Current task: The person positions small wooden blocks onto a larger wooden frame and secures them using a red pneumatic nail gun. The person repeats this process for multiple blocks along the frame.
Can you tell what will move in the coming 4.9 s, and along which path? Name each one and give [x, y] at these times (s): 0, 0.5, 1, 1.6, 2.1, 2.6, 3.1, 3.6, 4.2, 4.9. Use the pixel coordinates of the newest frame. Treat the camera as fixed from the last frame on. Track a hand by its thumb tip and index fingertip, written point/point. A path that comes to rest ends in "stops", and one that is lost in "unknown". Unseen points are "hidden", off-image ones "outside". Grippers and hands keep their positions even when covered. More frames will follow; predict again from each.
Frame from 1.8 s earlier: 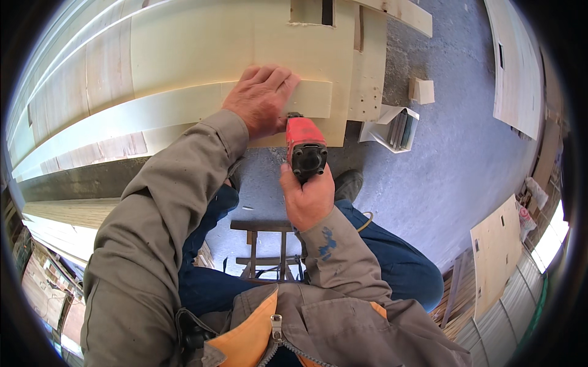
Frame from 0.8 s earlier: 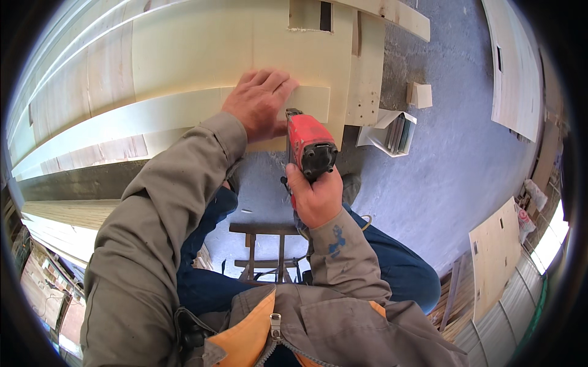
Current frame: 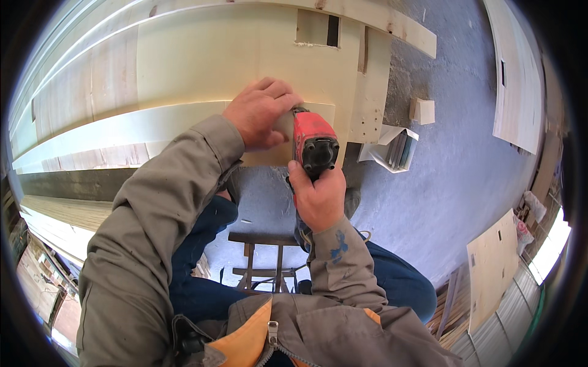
red pneumatic nail gun: [315, 142] [316, 143] [314, 143] [313, 145] [313, 144] [311, 148] [306, 155] [304, 157] [302, 159] [300, 160]
left hand: [281, 134]/[299, 102] [283, 131]/[300, 104] [282, 131]/[299, 105] [271, 119]/[305, 102] [283, 104]/[328, 116] [287, 95]/[333, 114] [287, 98]/[332, 115] [287, 101]/[334, 115] [287, 100]/[333, 115] [290, 105]/[330, 115]
right hand: [291, 166]/[300, 152] [290, 165]/[302, 152] [289, 167]/[301, 151] [287, 172]/[295, 151] [286, 170]/[296, 151] [284, 181]/[298, 153] [278, 185]/[296, 154] [277, 187]/[296, 152] [277, 192]/[294, 153] [280, 195]/[295, 153]

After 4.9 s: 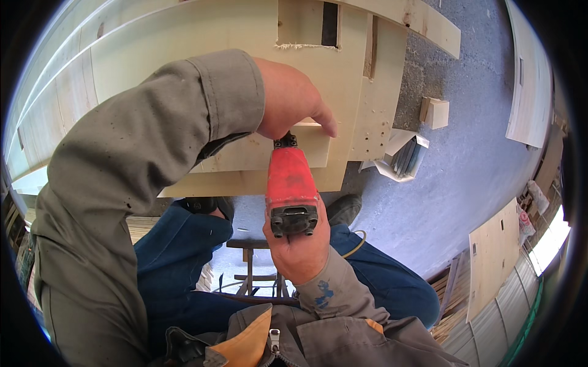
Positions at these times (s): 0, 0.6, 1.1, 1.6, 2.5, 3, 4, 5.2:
red pneumatic nail gun: [291, 188] [292, 186] [293, 187] [293, 190] [294, 190] [295, 188] [296, 195] [294, 204]
left hand: [277, 124]/[327, 131] [283, 125]/[328, 130] [274, 115]/[323, 129] [276, 111]/[324, 126] stops
right hand: [270, 227]/[285, 181] [270, 226]/[287, 178] [268, 224]/[290, 177] [264, 225]/[289, 184] [266, 224]/[289, 184] [266, 224]/[286, 185] [268, 230]/[285, 194] [269, 239]/[283, 203]

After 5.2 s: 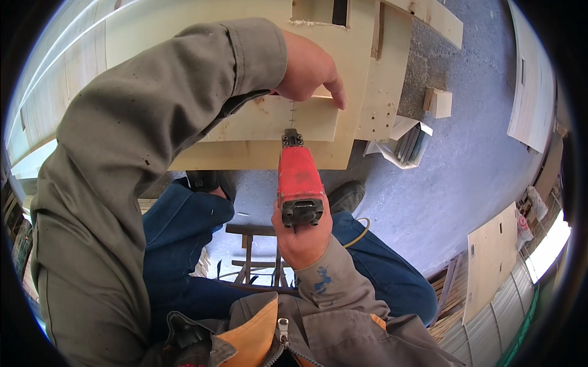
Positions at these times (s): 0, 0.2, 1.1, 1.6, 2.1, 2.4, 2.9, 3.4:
red pneumatic nail gun: [300, 181] [300, 181] [296, 199] [332, 231] [369, 247] [377, 227] [369, 214] [360, 216]
long narrow wooden plank: [152, 128] [152, 129] [156, 130] [145, 131] [127, 139] [122, 134] [114, 127] [126, 124]
left hand: [290, 84]/[331, 103] [289, 84]/[331, 102] [291, 83]/[334, 101] [277, 87]/[331, 86] [201, 150]/[217, 93] [218, 155]/[214, 98] [216, 130]/[217, 102] [189, 122]/[195, 90]
right hand: [272, 216]/[289, 179] [273, 217]/[290, 179] [272, 232]/[282, 199] [302, 256]/[317, 234] [341, 264]/[350, 242] [352, 241]/[354, 220] [350, 230]/[351, 210] [334, 234]/[337, 214]

